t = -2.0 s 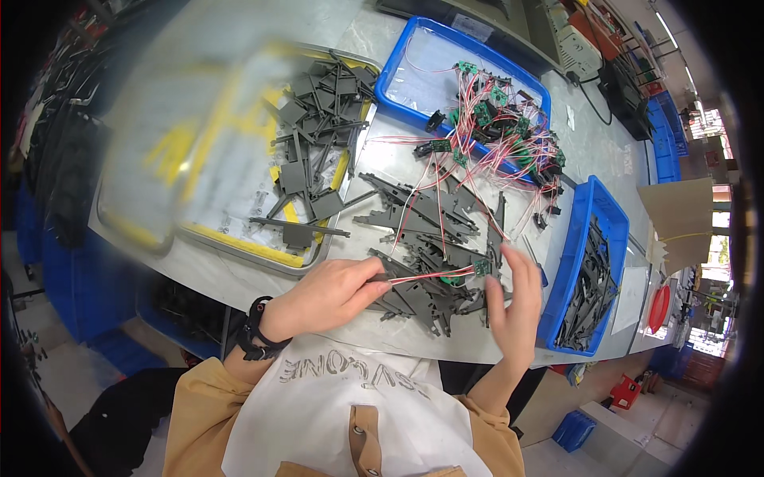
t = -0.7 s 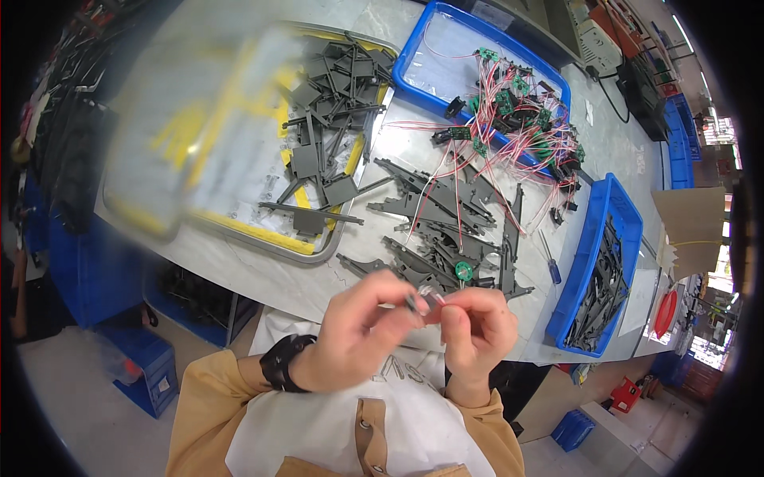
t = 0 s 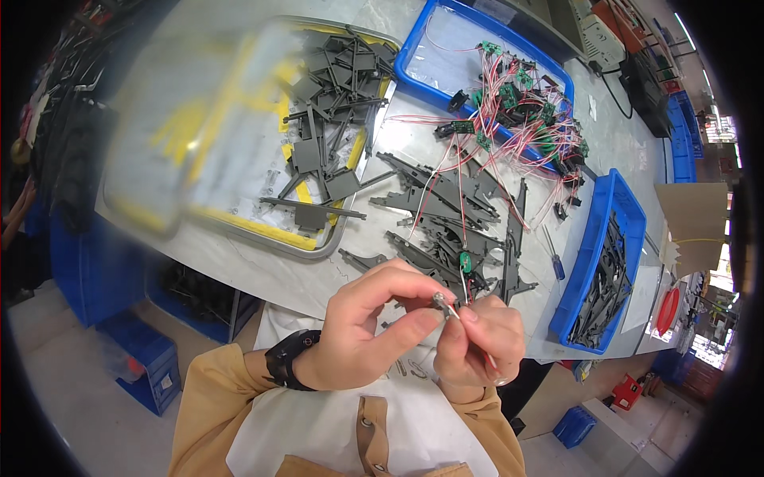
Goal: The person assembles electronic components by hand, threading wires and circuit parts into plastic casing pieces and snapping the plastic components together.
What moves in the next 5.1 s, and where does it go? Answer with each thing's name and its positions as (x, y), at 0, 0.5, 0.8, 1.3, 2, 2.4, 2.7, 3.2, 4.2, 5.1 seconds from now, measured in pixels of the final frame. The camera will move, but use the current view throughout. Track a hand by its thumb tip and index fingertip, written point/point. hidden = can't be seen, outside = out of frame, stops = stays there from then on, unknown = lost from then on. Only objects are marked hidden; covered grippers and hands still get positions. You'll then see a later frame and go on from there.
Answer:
narrow gray plastic casing piece: (437, 302) (441, 294) (442, 286) (412, 302) (444, 288) (412, 291) (437, 260) (417, 252) (419, 250) (401, 250)
green circuit board with red and white wires: (466, 262) (465, 261) (465, 262) (465, 262) (463, 263) (463, 264) (465, 264) (463, 262) (469, 308) (480, 292)
left hand: (430, 317)/(437, 290) (432, 316)/(448, 289) (435, 306)/(440, 282) (439, 293)/(441, 273) (437, 296)/(440, 271) (435, 288)/(434, 272) (439, 282)/(444, 265) (419, 231)/(428, 222) (427, 264)/(427, 237) (409, 261)/(405, 228)
right hand: (433, 313)/(466, 310) (434, 311)/(459, 319) (429, 305)/(452, 309) (422, 304)/(447, 314) (424, 301)/(444, 303) (414, 298)/(438, 299) (423, 294)/(447, 296) (419, 265)/(425, 277) (422, 273)/(428, 292) (421, 258)/(432, 271)

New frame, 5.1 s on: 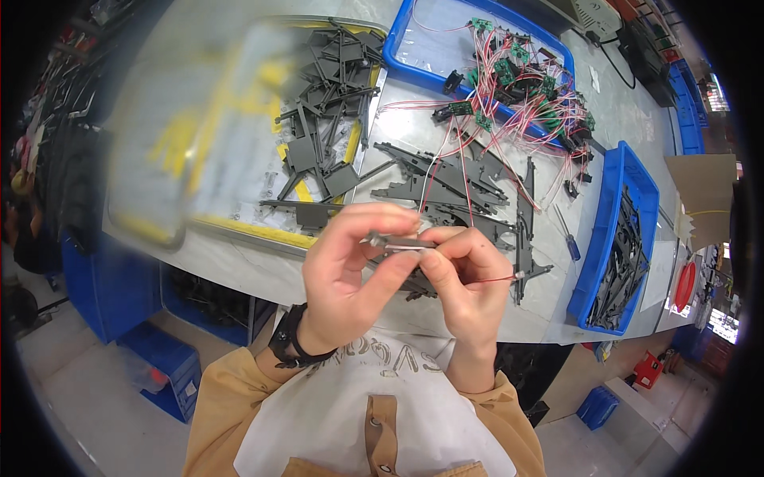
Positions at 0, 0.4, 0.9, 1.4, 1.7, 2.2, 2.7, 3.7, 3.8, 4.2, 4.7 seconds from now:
narrow gray plastic casing piece: (401, 242) (395, 254) (406, 258) (407, 247) (403, 238) (403, 251) (400, 231) (435, 241) (434, 232) (430, 225) (425, 246)
green circuit board with red and white wires: (487, 280) (474, 320) (481, 333) (508, 302) (491, 314) (492, 321) (464, 324) (466, 253) (470, 250) stops
left hand: (409, 252)/(401, 219) (395, 260)/(414, 238) (391, 265)/(404, 246) (399, 268)/(363, 208) (396, 254)/(371, 199) (410, 263)/(400, 227) (402, 238)/(393, 216) (414, 259)/(422, 248) (407, 255)/(413, 242) (413, 246)/(410, 240) (430, 265)/(449, 238)
right hand: (424, 248)/(437, 261) (422, 251)/(443, 265) (424, 258)/(442, 275) (422, 253)/(441, 272) (417, 247)/(432, 265) (431, 253)/(446, 277) (425, 242)/(437, 264) (471, 265)/(482, 257) (465, 259)/(479, 251) (456, 259)/(474, 254) (456, 257)/(472, 258)

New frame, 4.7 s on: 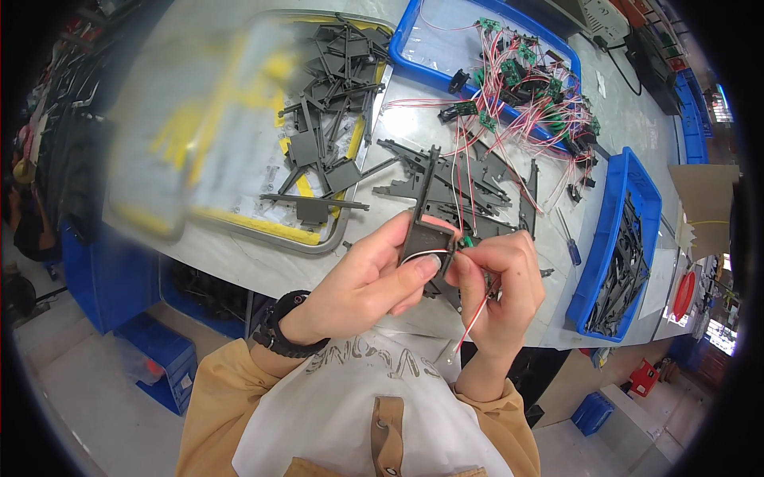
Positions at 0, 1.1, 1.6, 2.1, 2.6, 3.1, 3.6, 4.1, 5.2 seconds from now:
narrow gray plastic casing piece: (426, 242) (435, 235) (424, 235) (435, 243) (414, 263) (435, 246) (454, 233) (465, 238) (473, 253)
green circuit board with red and white wires: (467, 243) (460, 241) (420, 236) (423, 245) (444, 295) (450, 257) (452, 254) (456, 257) (459, 268)
left hand: (431, 261)/(451, 235) (423, 275)/(437, 212) (437, 262)/(442, 221) (434, 255)/(443, 229) (435, 270)/(435, 249) (428, 260)/(434, 240) (424, 253)/(439, 227) (424, 266)/(445, 232) (430, 282)/(457, 244)
right hand: (458, 255)/(473, 256) (447, 269)/(448, 248) (440, 263)/(441, 236) (446, 282)/(468, 232) (431, 236)/(442, 184) (483, 218)/(498, 200) (491, 210)/(501, 197) (506, 211)/(513, 212) (507, 236)/(531, 221)

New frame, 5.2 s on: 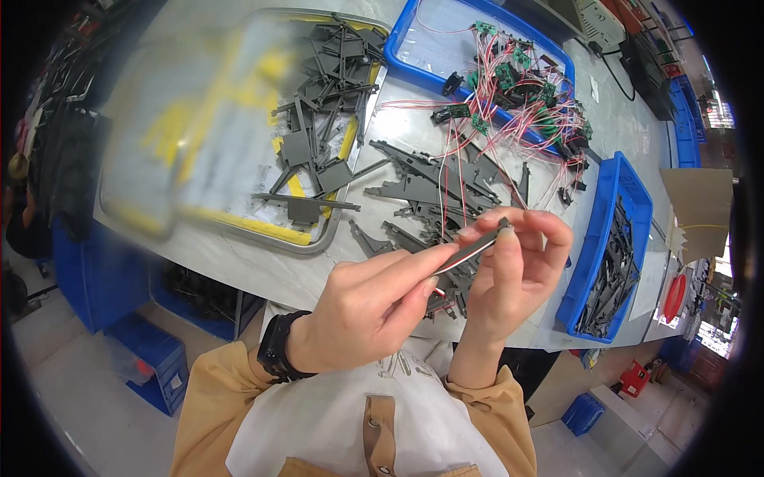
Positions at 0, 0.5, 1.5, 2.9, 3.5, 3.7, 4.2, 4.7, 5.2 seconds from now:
narrow gray plastic casing piece: (466, 252) (473, 254) (471, 254) (456, 250) (454, 249) (462, 255) (459, 254) (427, 251) (351, 270)
green circuit board with red and white wires: (451, 266) (449, 251) (446, 251) (465, 252) (464, 252) (479, 252) (476, 249) (450, 264) (438, 257)
left hand: (423, 280)/(449, 243) (421, 281)/(453, 250) (416, 283)/(446, 253) (427, 270)/(441, 242) (426, 268)/(436, 241) (429, 272)/(440, 246) (427, 273)/(445, 244) (413, 249)/(410, 222) (347, 278)/(366, 266)
right hand: (499, 235)/(523, 220) (511, 232)/(526, 232) (510, 229)/(526, 220) (447, 264)/(505, 202) (443, 268)/(507, 202) (450, 273)/(515, 210) (452, 272)/(507, 203) (431, 284)/(466, 206) (576, 213)/(575, 201)

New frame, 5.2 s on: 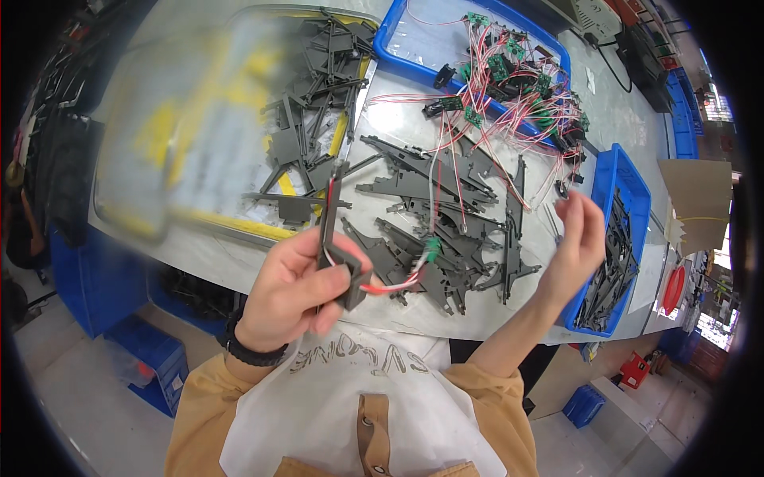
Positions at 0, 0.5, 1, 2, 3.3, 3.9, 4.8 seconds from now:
narrow gray plastic casing piece: (341, 265) (348, 287) (386, 288) (420, 293) (419, 274) (414, 263) (432, 278)
green circuit board with red and white wires: (430, 249) (433, 245) (329, 239) (353, 230) (356, 230) (362, 227) (360, 234)
wide gray plastic casing cover: (449, 174) (453, 174) (430, 343) (432, 301) (427, 281) (422, 266) (442, 283)
left hand: (337, 273)/(356, 260) (355, 290)/(369, 257) (388, 317)/(403, 252) (432, 337)/(425, 275) (437, 332)/(436, 251) (417, 320)/(430, 252) (413, 333)/(420, 255)
right hand: (572, 203)/(571, 191) (495, 202)/(502, 188) (457, 323)/(492, 292) (446, 246)/(471, 250) (431, 227)/(452, 223) (419, 240)/(430, 216) (451, 270)/(446, 234)

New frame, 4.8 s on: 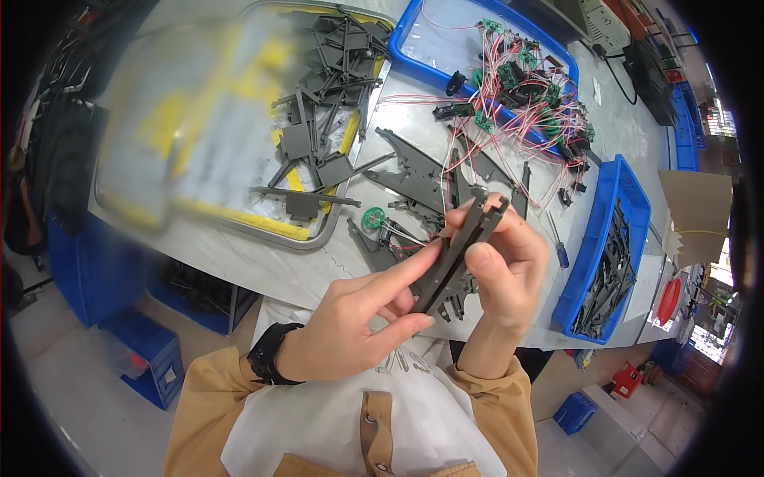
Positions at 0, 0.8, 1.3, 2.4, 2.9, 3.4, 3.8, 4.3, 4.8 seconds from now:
narrow gray plastic casing piece: (444, 265) (447, 264) (445, 255) (463, 249) (431, 211) (409, 222) (416, 193) (408, 190) (421, 226)
green circuit board with red and white wires: (374, 218) (374, 221) (373, 223) (381, 222) (432, 264) (455, 259) (437, 253) (429, 241) (430, 293)
wide gray plastic casing cover: (460, 265) (462, 264) (460, 265) (468, 260) (438, 226) (419, 240) (425, 212) (421, 208) (427, 251)
left hand: (422, 322)/(432, 243) (419, 332)/(427, 244) (418, 315)/(433, 258) (402, 293)/(397, 261) (424, 250)/(429, 222) (423, 252)/(411, 197) (398, 229)/(407, 182) (401, 218)/(383, 176) (414, 279)/(394, 197)
right hand: (465, 256)/(461, 220) (487, 243)/(461, 215) (489, 238)/(471, 206) (531, 248)/(521, 211) (499, 218)/(496, 195) (412, 270)/(479, 217) (423, 253)/(435, 251) (413, 243)/(422, 253) (451, 291)/(470, 237)

